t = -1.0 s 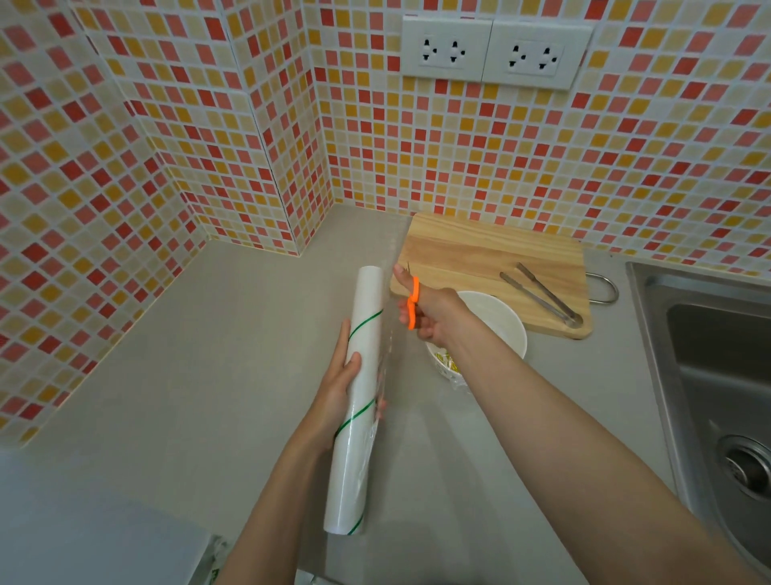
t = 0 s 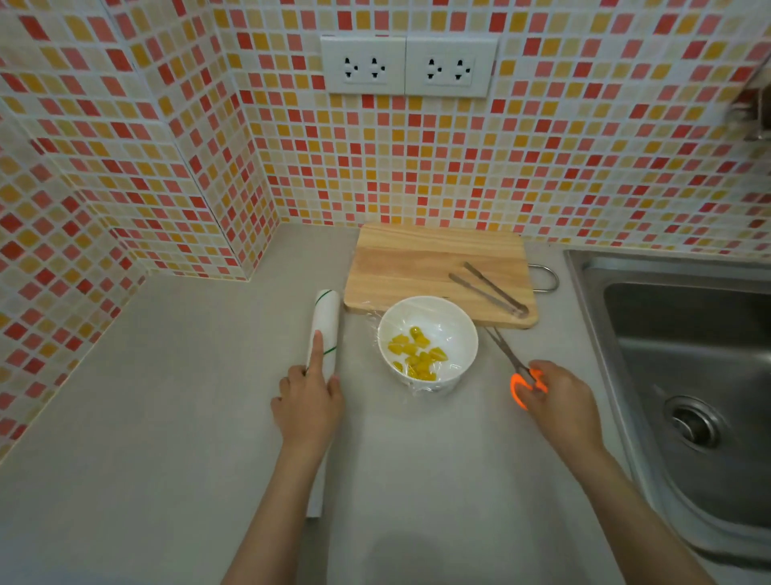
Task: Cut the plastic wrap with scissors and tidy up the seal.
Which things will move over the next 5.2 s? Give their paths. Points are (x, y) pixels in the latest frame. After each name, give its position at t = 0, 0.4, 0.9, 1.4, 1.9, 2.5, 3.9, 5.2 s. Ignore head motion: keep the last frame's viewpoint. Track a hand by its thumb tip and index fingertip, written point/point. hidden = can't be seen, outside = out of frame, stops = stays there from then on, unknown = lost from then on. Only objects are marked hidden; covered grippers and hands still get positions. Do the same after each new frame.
orange-handled scissors: (517, 367) (503, 376) (499, 378) (516, 393) stops
white bowl of yellow fruit pieces: (428, 341) (428, 341) (430, 338) (428, 361) (431, 364) (436, 375) (433, 364) (430, 373)
clear plastic wrap sheet: (423, 345) (423, 345) (427, 341) (426, 358) (427, 359) (433, 375) (432, 363) (430, 370)
left hand: (332, 372)/(311, 330) (357, 366)/(329, 331) (383, 334)/(371, 329) (371, 303)/(394, 318) (374, 310)/(370, 343) (386, 346)/(387, 336) (367, 329)/(377, 316) (362, 351)/(392, 336)
right hand: (518, 386)/(527, 372) (508, 388)/(513, 366) (502, 373)/(509, 340) (474, 356)/(473, 365) (432, 297)/(445, 313) (439, 327)/(436, 324) (523, 328)/(503, 317) (496, 341)/(466, 335)

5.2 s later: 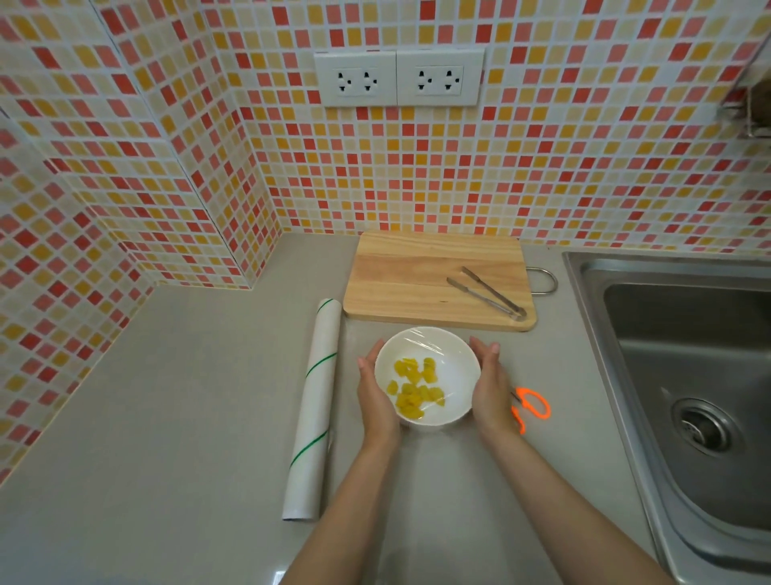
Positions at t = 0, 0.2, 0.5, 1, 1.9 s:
left hand: (360, 356)/(390, 341) (336, 368)/(372, 363) (374, 346)/(393, 332) (380, 348)/(382, 328) (375, 332)/(371, 324)
right hand: (492, 344)/(464, 338) (516, 360)/(496, 346) (489, 354)/(472, 338) (487, 334)/(459, 321) (471, 333)/(467, 315)

